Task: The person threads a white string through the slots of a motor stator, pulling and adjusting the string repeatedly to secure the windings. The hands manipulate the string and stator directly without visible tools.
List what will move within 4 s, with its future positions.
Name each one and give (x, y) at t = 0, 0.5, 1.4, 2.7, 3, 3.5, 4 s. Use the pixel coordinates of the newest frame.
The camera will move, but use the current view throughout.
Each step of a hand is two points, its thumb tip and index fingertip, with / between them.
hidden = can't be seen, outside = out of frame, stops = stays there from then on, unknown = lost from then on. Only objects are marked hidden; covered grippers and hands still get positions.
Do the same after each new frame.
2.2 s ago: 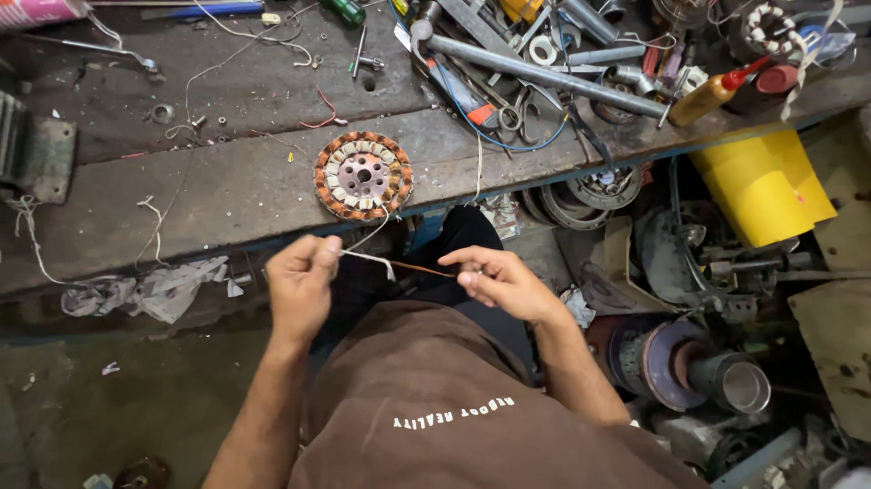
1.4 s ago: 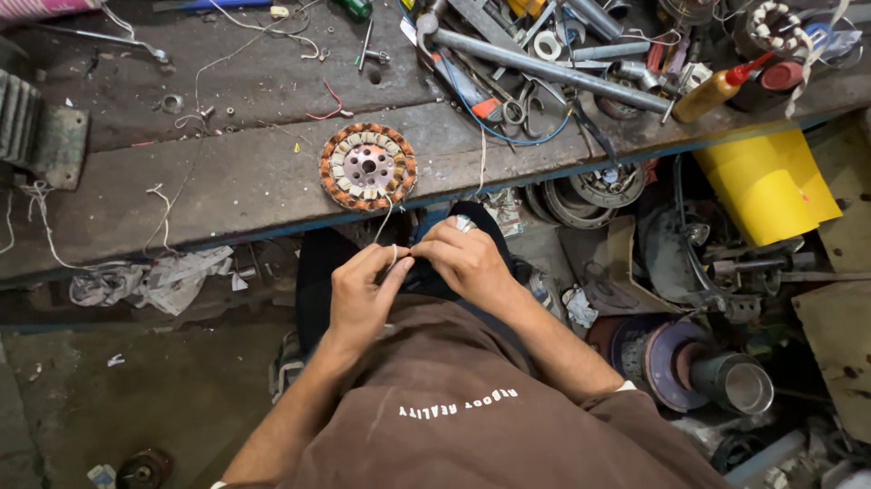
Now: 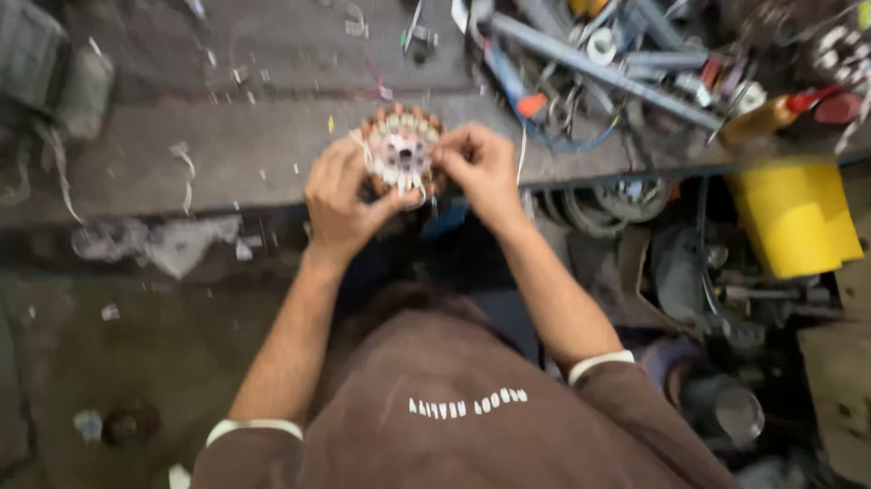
white string: (367, 152) (362, 162) (363, 163) (366, 189) (352, 213) (260, 226) (401, 210)
left hand: (417, 188)/(375, 136) (405, 189)/(378, 151) (405, 206)/(402, 183) (406, 206)/(404, 200) (392, 234)/(379, 219) (128, 220)/(86, 214) (392, 168)/(391, 158)
right hand: (436, 147)/(437, 144) (424, 145)/(426, 143) (414, 141)/(421, 142) (413, 161)/(408, 151) (409, 162)/(409, 155) (410, 171)/(412, 163) (412, 173)/(402, 159)

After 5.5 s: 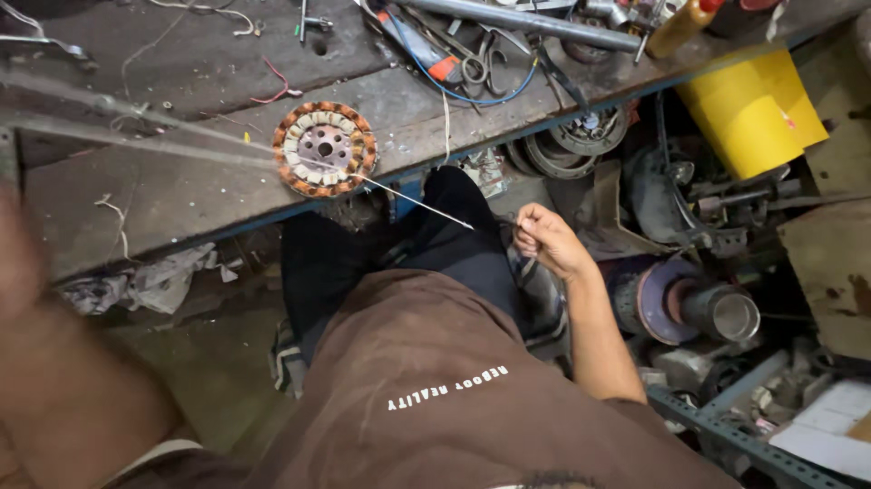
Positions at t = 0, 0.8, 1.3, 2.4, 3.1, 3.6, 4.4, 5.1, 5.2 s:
white string: (388, 190) (421, 226) (378, 203) (444, 201) (431, 221) (390, 228) (365, 214) (389, 216) (385, 213)
round copper-wound motor stator: (324, 148) (324, 148) (324, 148) (301, 160) (284, 157) (310, 157) (315, 156) (321, 147) (321, 147)
left hand: (27, 134)/outside (313, 141)/(314, 90) (273, 113)/(266, 111) (329, 189)/(319, 182) (320, 197)/(315, 172) (329, 205)/(327, 177) (352, 199)/(335, 176) (306, 480)/(331, 456) (280, 487)/(307, 460)
right hand: (523, 218)/(521, 222) (577, 235)/(581, 234) (439, 234)/(430, 248) (538, 220)/(535, 232) (499, 233)/(509, 221) (383, 267)/(379, 241) (410, 180)/(422, 222) (431, 206)/(433, 226) (423, 214)/(427, 229)

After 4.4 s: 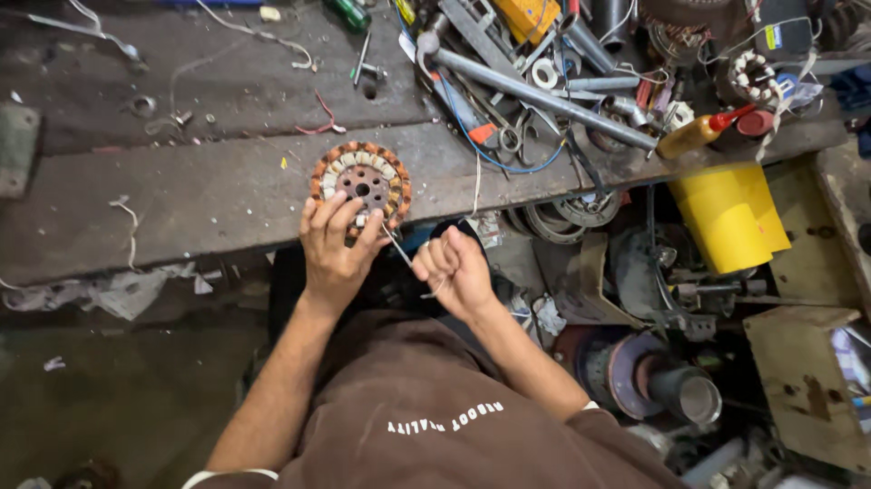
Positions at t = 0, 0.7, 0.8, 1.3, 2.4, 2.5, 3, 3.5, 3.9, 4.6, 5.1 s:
white string: (401, 251) (415, 253) (411, 250) (408, 251) (403, 248) (405, 251) (405, 236) (446, 243) (409, 237) (383, 252) (379, 244)
left hand: (387, 234)/(378, 211) outside outside (388, 230)/(381, 216) (390, 240)/(379, 215) (390, 240)/(379, 215) (443, 277)/(437, 230) (332, 220)/(333, 183) (435, 251)/(430, 209) (429, 272)/(430, 241) (311, 216)/(309, 207)
right hand: (450, 226)/(453, 266) (456, 251)/(454, 270) (447, 257)/(447, 272) (417, 278)/(420, 274) (454, 277)/(459, 295) (457, 266)/(466, 290) (444, 252)/(440, 258) (498, 261)/(489, 242) (437, 242)/(434, 222) (443, 258)/(441, 231) (473, 268)/(467, 265)

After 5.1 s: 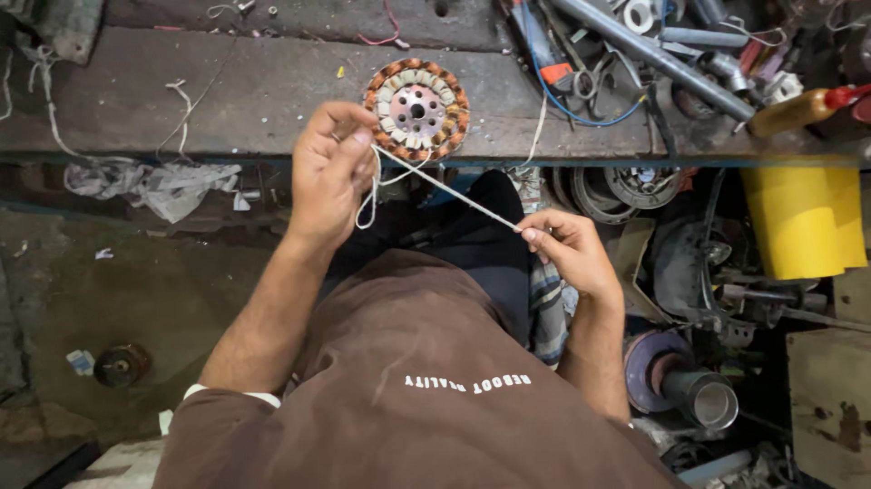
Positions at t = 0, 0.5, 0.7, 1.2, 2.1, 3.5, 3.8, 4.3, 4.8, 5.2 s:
white string: (429, 181) (410, 167) (415, 177) (391, 277) (422, 209) (393, 142) (372, 146) (374, 149) (369, 140) (368, 139)
left hand: (365, 133)/(366, 122) (314, 133)/(311, 106) (267, 199)/(278, 145) (324, 212)/(317, 195) (412, 195)/(411, 170) (414, 160)/(396, 99) stops
right hand: (521, 230)/(515, 225) (552, 214)/(543, 213) (637, 194)/(624, 195) (531, 222)/(523, 212) (519, 183)/(516, 174) (437, 91)/(438, 75) (425, 98)/(425, 83) (420, 108)/(429, 104) (428, 95)/(439, 93) (432, 96)/(435, 87)

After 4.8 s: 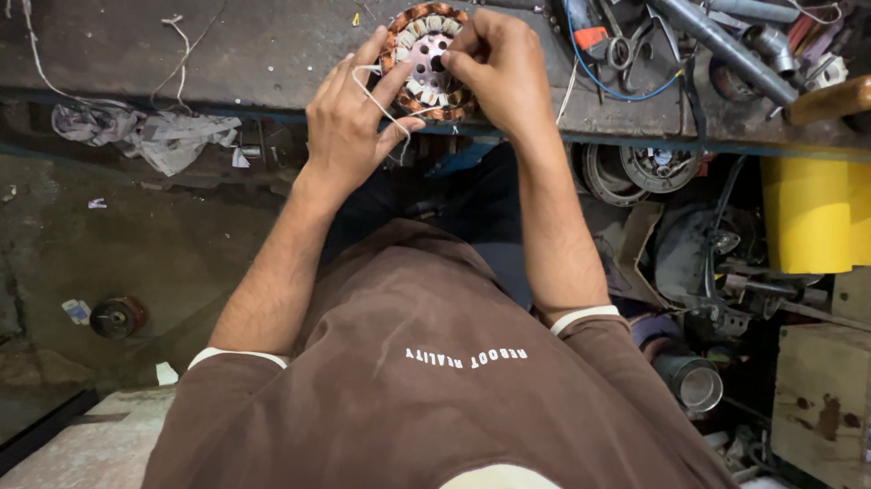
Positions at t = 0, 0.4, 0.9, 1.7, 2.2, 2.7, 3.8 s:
white string: (378, 102) (377, 101) (376, 99) (378, 114) (380, 115) (380, 117) (417, 155)
left hand: (426, 128)/(413, 58) (426, 130)/(410, 58) (426, 130)/(410, 59) (424, 131)/(415, 60) (425, 131)/(413, 60) (425, 132)/(414, 63) (440, 128)/(458, 112)
right hand: (448, 57)/(459, 56) (451, 59)/(456, 48) (445, 48)/(452, 39) (442, 63)/(451, 55) (453, 60)/(456, 53) (452, 70)/(455, 62) (465, 142)/(468, 134)

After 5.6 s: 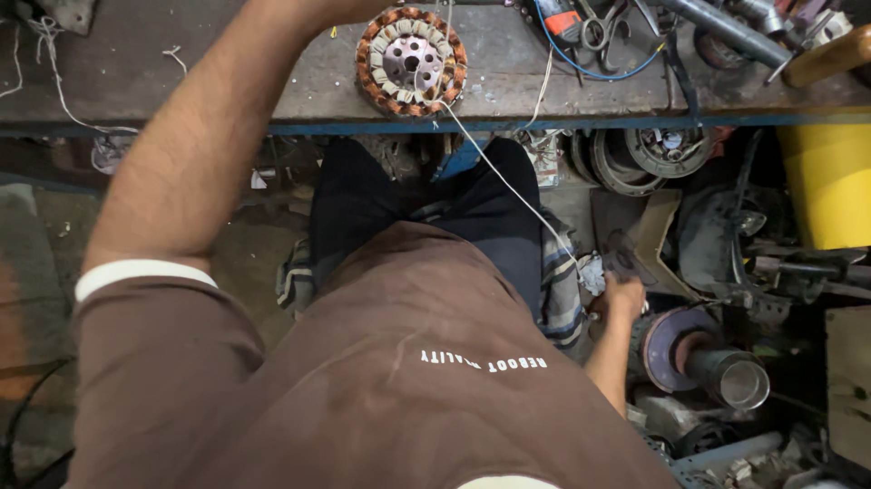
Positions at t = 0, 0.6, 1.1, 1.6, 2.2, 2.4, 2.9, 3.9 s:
white string: (493, 170) (481, 146) (529, 160) (527, 158) (538, 167) (538, 166) (571, 236) (587, 224)
right hand: (603, 261)/(620, 267) (533, 200)/(522, 227) (591, 210)/(578, 230) (608, 212)/(593, 223) (637, 226)/(624, 238) (648, 229)/(632, 239) (860, 390)/(858, 389) outside/(810, 396)

